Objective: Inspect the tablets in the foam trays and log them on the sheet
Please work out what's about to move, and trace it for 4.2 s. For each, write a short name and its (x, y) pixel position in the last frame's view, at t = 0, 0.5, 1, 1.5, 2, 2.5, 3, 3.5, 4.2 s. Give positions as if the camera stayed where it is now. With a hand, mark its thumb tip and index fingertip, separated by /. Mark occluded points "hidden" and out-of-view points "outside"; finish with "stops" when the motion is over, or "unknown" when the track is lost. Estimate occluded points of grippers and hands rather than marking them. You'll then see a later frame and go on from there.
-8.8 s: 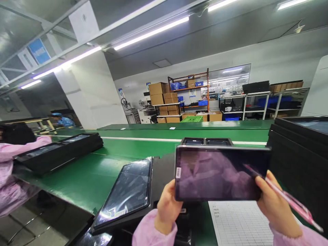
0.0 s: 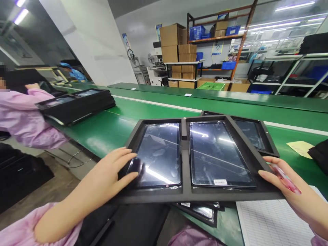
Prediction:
pink pen: (283, 178) (284, 179) (283, 178) (291, 176) (241, 124) hidden hidden outside outside
black foam tray: (186, 161) (187, 161) (188, 163) (184, 165) (174, 154) stops
black tablet with white label and red dot: (159, 154) (157, 154) (157, 144) (167, 130) (204, 132) (320, 184) outside outside outside
black tablet with white label and red dot: (217, 153) (216, 153) (216, 154) (217, 156) (230, 172) stops
left hand: (135, 172)/(135, 158) (143, 181)/(149, 167) (140, 167)/(148, 160) (149, 141)/(147, 138) (216, 145)/(210, 146) unknown
right hand: (260, 168)/(262, 160) (257, 167)/(261, 160) (259, 166)/(261, 161) (257, 159)/(268, 150) (221, 125)/(235, 132) unknown

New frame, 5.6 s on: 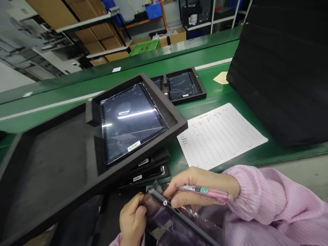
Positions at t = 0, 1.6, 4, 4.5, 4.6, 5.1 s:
pink pen: (201, 191) (178, 221) (221, 142) (146, 111) (146, 110) (229, 124)
black foam tray: (94, 149) (94, 149) (94, 149) (115, 140) (113, 141) (110, 143)
black tablet with white label and red dot: (174, 222) (161, 226) outside (44, 172) (52, 165) (72, 153)
black tablet with white label and red dot: (131, 122) (131, 122) (131, 122) (134, 120) (134, 122) (135, 127)
right hand: (170, 207)/(163, 203) (164, 214)/(170, 208) (173, 148)/(166, 128) (144, 106)/(147, 104) (142, 101)/(148, 98) (208, 120)/(207, 118)

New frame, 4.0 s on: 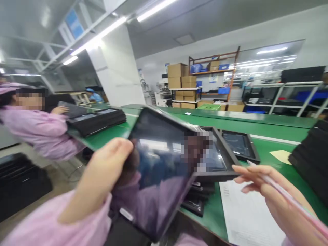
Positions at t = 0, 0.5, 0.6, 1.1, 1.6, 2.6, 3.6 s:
pink pen: (287, 197) (213, 152) (214, 152) (290, 206) (260, 208) (268, 220) (267, 220)
black foam tray: (194, 156) (177, 156) (176, 157) (170, 157) stops
black tablet with white label and red dot: (156, 172) (160, 155) (160, 153) (168, 152) hidden hidden hidden
black tablet with white label and red dot: (213, 152) (198, 152) (197, 153) (191, 156) stops
right hand: (251, 183)/(241, 170) (213, 148)/(216, 148) (216, 146)/(218, 145) (263, 187)/(260, 186) (233, 201)/(235, 205) (235, 203)/(240, 215) (234, 203)/(241, 216)

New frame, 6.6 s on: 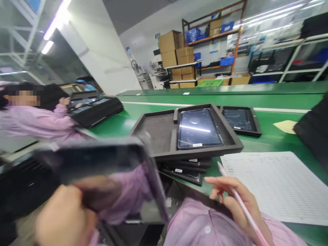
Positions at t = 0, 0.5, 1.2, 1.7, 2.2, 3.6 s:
pink pen: (241, 204) (309, 219) (256, 177) (257, 181) stops
right hand: (221, 194)/(211, 181) (277, 186)/(268, 179) (232, 171)/(238, 175) (232, 171)/(240, 179) (233, 171)/(242, 178) (234, 171)/(243, 179)

